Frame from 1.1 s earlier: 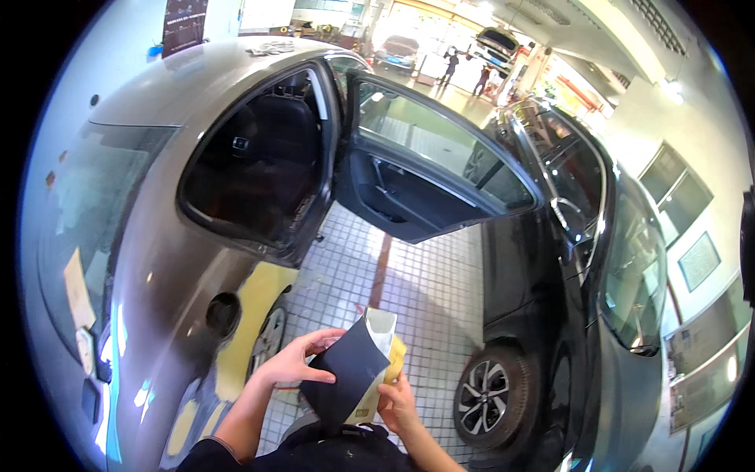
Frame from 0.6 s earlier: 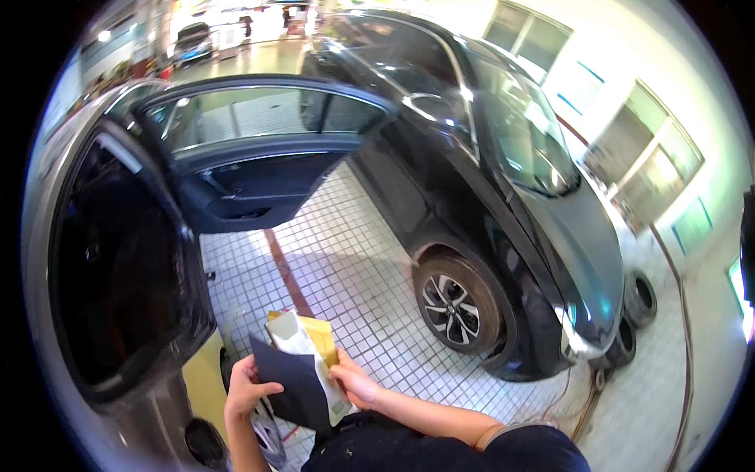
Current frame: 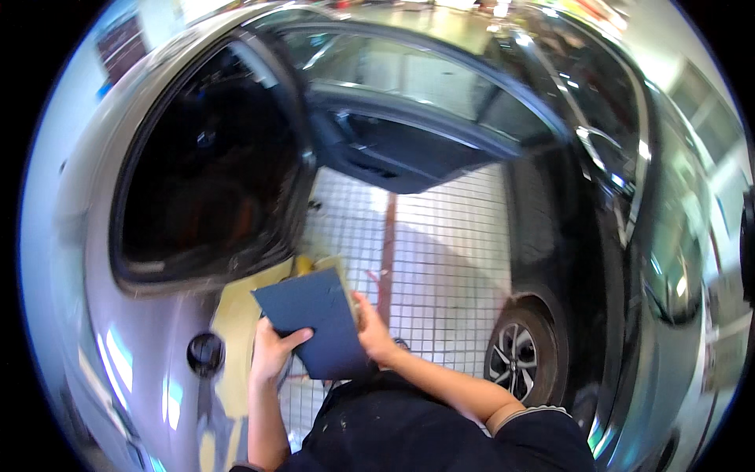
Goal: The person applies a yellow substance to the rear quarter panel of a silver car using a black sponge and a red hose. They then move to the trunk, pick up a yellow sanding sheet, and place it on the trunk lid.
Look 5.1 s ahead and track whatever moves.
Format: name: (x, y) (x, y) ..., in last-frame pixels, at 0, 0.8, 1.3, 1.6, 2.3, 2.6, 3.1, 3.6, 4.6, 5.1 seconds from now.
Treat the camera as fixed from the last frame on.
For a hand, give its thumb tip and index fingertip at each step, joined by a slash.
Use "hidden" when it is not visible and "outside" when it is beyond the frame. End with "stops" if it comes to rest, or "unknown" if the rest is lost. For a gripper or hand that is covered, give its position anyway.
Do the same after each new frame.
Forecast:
stack of black and yellow sandpaper sheets: (311, 321) (279, 324) (284, 312) (281, 309) (296, 320) (317, 302) (317, 330) (314, 330) (354, 309) (363, 289)
dark sanding block with a pale worn patch: (338, 316) (340, 286) (325, 291) (319, 305) (303, 303) (303, 297) (306, 309) (311, 306) (339, 297) (352, 294)
left hand: (312, 333)/(305, 312) (269, 325)/(260, 319) (289, 314)/(274, 296) (299, 321)/(286, 298) (290, 341)/(299, 294) (315, 340)/(305, 294) (313, 327)/(282, 280) (336, 340)/(285, 293) (339, 338)/(313, 298) (361, 365)/(328, 299)
right hand: (338, 330)/(350, 291) (359, 284)/(335, 276) (348, 285)/(336, 261) (338, 302)/(324, 277) (298, 374)/(321, 276) (306, 352)/(318, 284) (326, 345)/(310, 291) (342, 359)/(322, 301) (360, 300)/(327, 284) (382, 279)/(346, 262)

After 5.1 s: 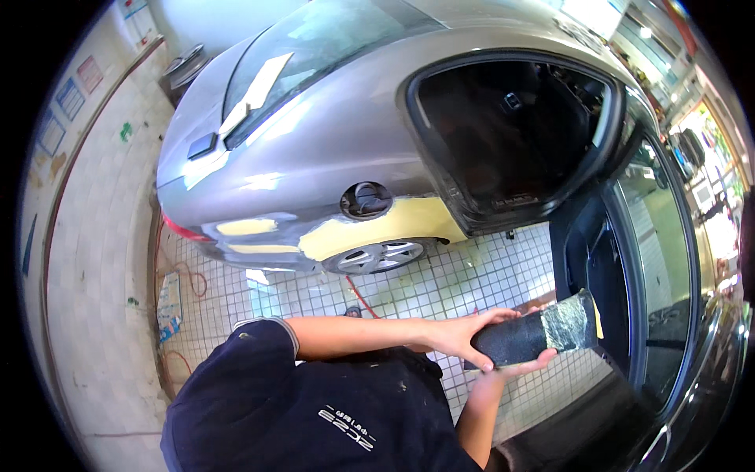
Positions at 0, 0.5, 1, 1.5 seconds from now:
dark sanding block with a pale worn patch: (534, 333) (532, 331) (522, 305) (482, 282)
left hand: (491, 372)/(520, 315) (489, 373)/(504, 315) (475, 347)/(487, 302) (438, 329)/(455, 285)
right hand: (552, 349)/(545, 312) (539, 342)/(528, 306) (543, 315)/(522, 288) (496, 298)/(485, 267)

